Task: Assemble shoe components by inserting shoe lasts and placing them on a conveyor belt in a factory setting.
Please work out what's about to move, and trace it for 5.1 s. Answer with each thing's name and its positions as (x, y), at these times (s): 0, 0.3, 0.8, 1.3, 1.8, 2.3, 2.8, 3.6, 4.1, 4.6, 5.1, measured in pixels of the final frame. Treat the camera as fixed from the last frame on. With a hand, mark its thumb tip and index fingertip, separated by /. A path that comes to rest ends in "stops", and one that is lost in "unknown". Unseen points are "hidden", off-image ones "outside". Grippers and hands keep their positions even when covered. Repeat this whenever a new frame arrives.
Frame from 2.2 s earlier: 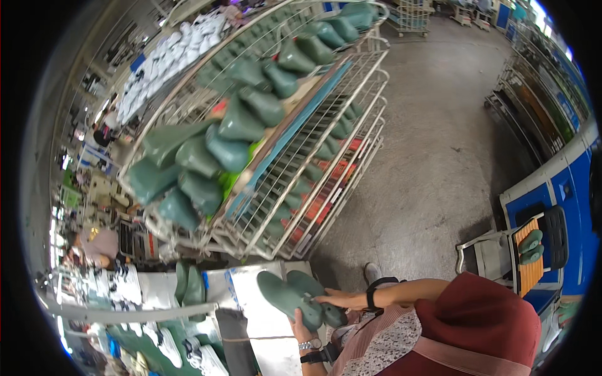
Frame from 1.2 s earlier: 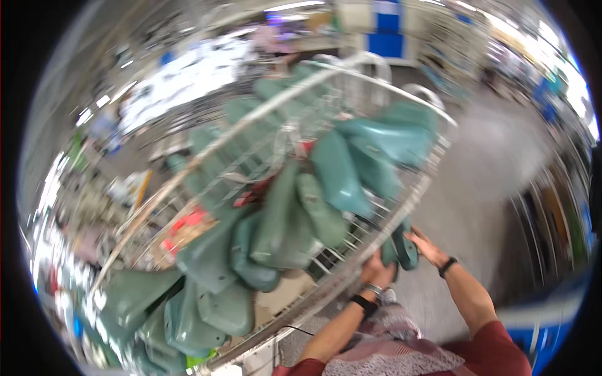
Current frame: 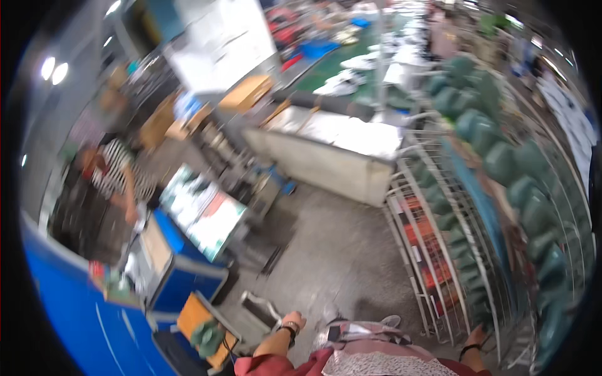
white sneaker with navy collar: hidden (198, 204) (198, 204) (198, 204) (202, 202) (204, 200) (224, 172) (262, 124) (269, 127) (246, 122) (231, 124)
white sneaker with navy collar: hidden (187, 191) (187, 191) (187, 191) (187, 191) (190, 194) (281, 134) (308, 116) stops
green shoe last: hidden (201, 189) (201, 189) (201, 189) (202, 189) (202, 190) hidden hidden hidden (227, 118) hidden
green shoe last: hidden (190, 178) (190, 178) (190, 178) (190, 178) (198, 184) (289, 126) (323, 114) (323, 114) hidden hidden
left hand: (308, 318)/(303, 315) (295, 334)/(292, 333) (273, 288)/(271, 287) (227, 233)/(213, 231) (206, 207)/(195, 197) (205, 208)/(197, 200) (226, 172)/(224, 173) (248, 133)/(245, 139) (254, 130)/(252, 135) (243, 130)/(242, 137) (229, 136)/(237, 133)
right hand: (481, 323)/(481, 325) (426, 317)/(430, 318) (370, 260)/(375, 259) (326, 187)/(326, 188) (219, 166)/(216, 160) (206, 185)/(209, 183) (283, 129)/(296, 130) (262, 114)/(260, 122) (267, 117)/(268, 121) (239, 114)/(243, 105) (215, 124)/(215, 109)

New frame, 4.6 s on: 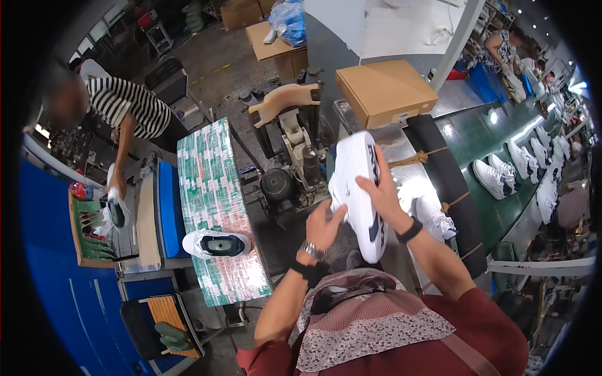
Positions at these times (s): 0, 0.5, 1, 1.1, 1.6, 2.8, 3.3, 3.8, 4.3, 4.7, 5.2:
white sneaker with navy collar: (359, 196) (332, 165) (335, 174) (332, 176) (337, 177) (337, 163) (323, 170) (328, 168) (318, 183) (292, 256) (314, 260)
green shoe last: (332, 162) hidden hidden hidden hidden hidden hidden hidden (323, 135) (291, 179) (361, 198)
left hand: (345, 208)/(334, 204) (315, 172)/(330, 174) (313, 189)/(341, 174) (311, 187)/(339, 172) (322, 187)/(344, 179) (326, 191)/(316, 200) (325, 193)/(315, 197) (329, 197)/(317, 195) (312, 221)/(302, 206) (279, 285)/(271, 265) (304, 281)/(287, 272)
right hand: (360, 179)/(376, 149) (303, 153)/(322, 111) (310, 174)/(328, 128) (309, 174)/(331, 128) (313, 172)/(334, 126) (321, 126)/(297, 110) (298, 114)/(286, 114) (306, 115)/(306, 113) (333, 118)/(349, 119) (307, 176)/(308, 181) (356, 221)/(364, 181)

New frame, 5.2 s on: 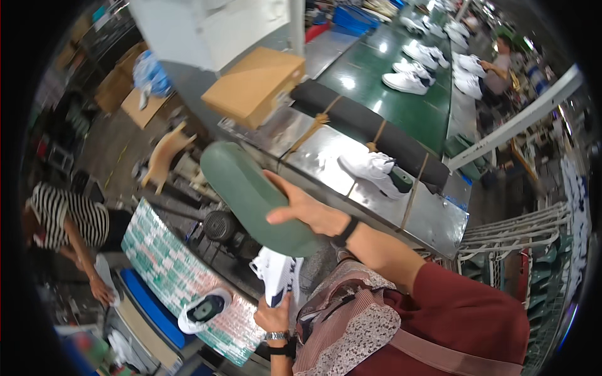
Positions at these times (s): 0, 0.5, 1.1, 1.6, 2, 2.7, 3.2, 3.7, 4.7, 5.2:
white sneaker with navy collar: (279, 273) (326, 140) stops
white sneaker with navy collar: (374, 173) (374, 173) (377, 170) (375, 166) (342, 211) (353, 214) (349, 210) (312, 188) (248, 179) (245, 182)
green shoe last: (256, 199) (433, 199) (436, 205) stops
green shoe last: (401, 179) (401, 179) (400, 177) (349, 164) hidden hidden hidden (272, 183) hidden hidden
left hand: (288, 294)/(270, 297) (315, 186)/(315, 163) (381, 187)/(385, 168) (357, 165)/(334, 160) (322, 149)/(309, 184) (333, 162)/(306, 167) (319, 154)/(309, 164) (314, 205)/(279, 207) (249, 198)/(254, 189) (271, 197)/(257, 182)
right hand: (276, 220)/(267, 178) (436, 216)/(451, 196) (432, 206)/(451, 191) (388, 171)/(373, 146) (343, 209)/(316, 174) (343, 201)/(327, 174) (335, 197)/(321, 171) (303, 175)/(299, 160) (220, 187)/(214, 151) (225, 187)/(220, 149)

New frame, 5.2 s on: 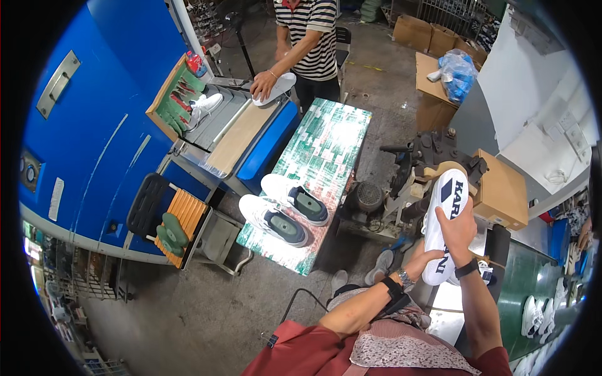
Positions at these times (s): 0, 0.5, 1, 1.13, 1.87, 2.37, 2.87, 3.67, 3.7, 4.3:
white sneaker with navy collar: (445, 226) (446, 227) (452, 228) (451, 227) (446, 220) (445, 218) (444, 232) (365, 278) (374, 272) (454, 257)
green shoe last: hidden hidden hidden hidden hidden hidden hidden (458, 261) (464, 273) (429, 367)
left hand: (441, 253)/(445, 235) (443, 254)/(447, 238) (440, 252)/(445, 237) (436, 249)/(441, 233) (430, 239)/(413, 237) (430, 240)/(412, 238) (409, 257)/(396, 236) (353, 305)/(342, 287) (361, 298)/(352, 280) (449, 253)/(453, 252)
right hand: (440, 211)/(466, 196) (441, 213)/(464, 202) (458, 179)/(462, 191) (448, 156)/(449, 172) (442, 181)/(437, 159) (448, 169)/(435, 153) (454, 185)/(459, 198) (449, 288)/(467, 258) (445, 305)/(473, 275) (416, 368)/(434, 372)

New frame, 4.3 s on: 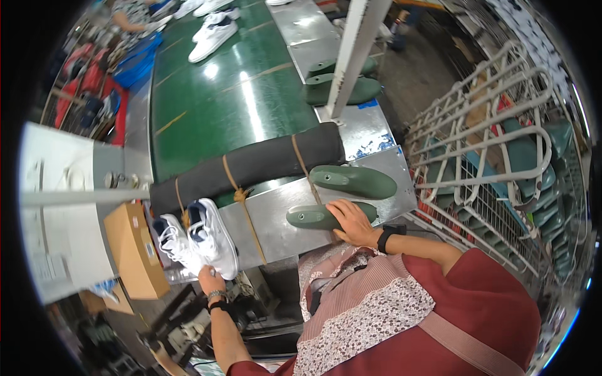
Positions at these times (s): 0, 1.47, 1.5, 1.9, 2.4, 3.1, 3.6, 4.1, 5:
white sneaker with navy collar: (213, 240) (228, 126) (226, 115) stops
green shoe last: (354, 181) (354, 181) (354, 181) (332, 214) (449, 286) (505, 295) (511, 291) (511, 297) (445, 255)
green shoe last: (327, 215) (357, 202) (354, 205) (355, 206) (438, 282) (503, 301) (519, 270) hidden hidden
left hand: (213, 274)/(209, 268) (240, 132)/(234, 118) (262, 149)/(256, 136) (315, 214)/(314, 207) (419, 283)/(421, 259) (485, 293)/(493, 274) (485, 294)/(488, 273) (485, 302)/(479, 289) (392, 321)/(385, 316)
right hand: (337, 230)/(330, 204) (323, 244)/(328, 221) (320, 238)/(341, 219) (331, 245)/(355, 225) (421, 307)/(425, 292) (496, 314)/(494, 308) (519, 278)/(516, 272) (511, 270)/(506, 267) (439, 253)/(438, 247)

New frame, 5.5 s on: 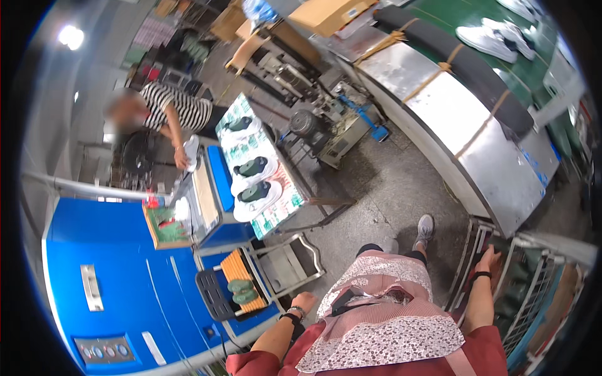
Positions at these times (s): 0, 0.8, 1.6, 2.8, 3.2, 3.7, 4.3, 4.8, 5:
white sneaker with green last inside: (254, 169) (254, 169) (351, 126) (427, 75) (428, 83) stops
white sneaker with green last inside: (256, 198) (253, 201) (253, 188) (358, 120) (361, 122) (341, 115) (314, 70) (297, 65) (301, 67)
left hand: (318, 298)/(312, 295) (263, 207)/(245, 190) (263, 194)/(244, 189) (351, 140)/(333, 112) (354, 144)/(338, 114) (341, 131)/(317, 116) (301, 82)/(298, 87) (303, 87)/(314, 86) (314, 92)/(324, 91)
right hand: (492, 245)/(499, 250) (289, 172)/(282, 155) (368, 125)/(379, 120) (432, 85)/(426, 78) (420, 80)/(428, 81) (436, 98)/(447, 74) (303, 58)/(311, 38) (266, 69)/(265, 40) (267, 74)/(264, 43)

